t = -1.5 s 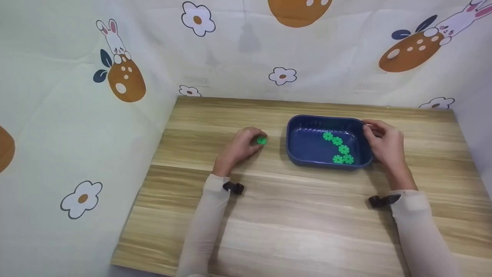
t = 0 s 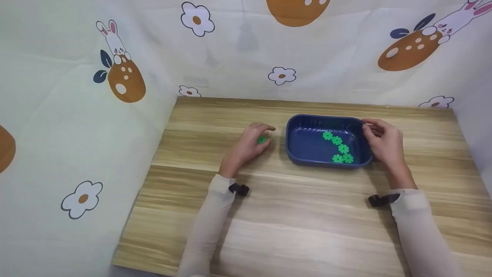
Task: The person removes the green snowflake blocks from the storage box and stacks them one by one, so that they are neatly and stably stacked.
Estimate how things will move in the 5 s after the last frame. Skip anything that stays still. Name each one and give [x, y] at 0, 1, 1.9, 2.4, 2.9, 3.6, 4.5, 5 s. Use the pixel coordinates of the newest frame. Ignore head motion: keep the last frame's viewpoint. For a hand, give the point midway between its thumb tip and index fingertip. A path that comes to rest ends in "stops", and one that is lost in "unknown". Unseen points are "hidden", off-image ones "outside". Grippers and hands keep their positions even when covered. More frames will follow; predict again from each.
left hand: [270, 137] [329, 148] [339, 159] [340, 158] [334, 157] [337, 155] stops

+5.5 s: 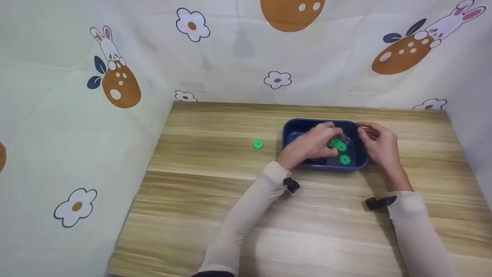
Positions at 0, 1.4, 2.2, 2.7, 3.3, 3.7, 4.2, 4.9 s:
green snowflake block: [334, 143] [282, 135] [262, 137] [259, 142] stops
left hand: [337, 149] [283, 136] [263, 140] [259, 146] stops

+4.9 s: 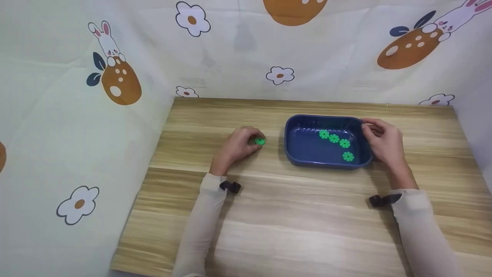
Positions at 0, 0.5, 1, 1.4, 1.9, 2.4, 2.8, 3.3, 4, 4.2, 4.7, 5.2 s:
green snowflake block: [348, 156] [348, 156] [348, 156] [348, 156] [348, 156] [348, 156] [348, 156] [349, 156] [348, 157] [347, 156] [348, 152] [347, 145]
left hand: [260, 145] [262, 136] [280, 139] [281, 138] [294, 136] [327, 146] [344, 157] [349, 159] [348, 161] [348, 160] [348, 157] [348, 148]

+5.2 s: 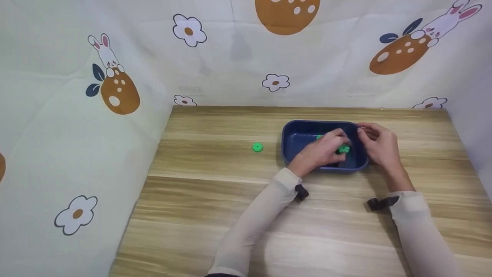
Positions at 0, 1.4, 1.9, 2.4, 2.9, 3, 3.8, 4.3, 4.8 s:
green snowflake block: [344, 149] [309, 137] [295, 136] [281, 137] [265, 136] [262, 138] [257, 145] stops
left hand: [345, 153] [311, 142] [297, 141] [282, 140] [266, 139] [264, 141] [257, 149] stops

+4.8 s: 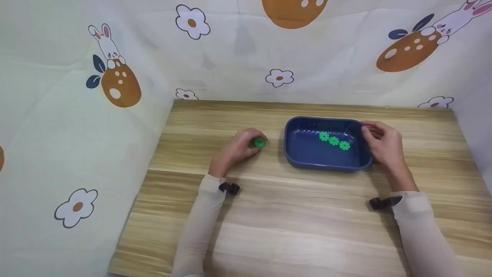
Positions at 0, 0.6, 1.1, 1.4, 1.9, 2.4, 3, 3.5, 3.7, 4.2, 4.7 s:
left hand: [261, 148] [260, 146] [260, 146] [260, 147] [266, 138] [295, 137] [320, 139] [329, 142] [328, 143] [327, 144] [326, 147]

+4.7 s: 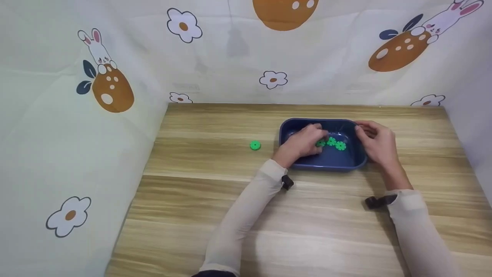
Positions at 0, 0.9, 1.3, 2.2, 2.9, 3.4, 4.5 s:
green snowflake block: [321, 143] [322, 139] [308, 136] [281, 133] [256, 136] [255, 143] [255, 144]
left hand: [321, 148] [323, 144] [310, 140] [280, 136] [257, 139] [255, 146] [255, 149]

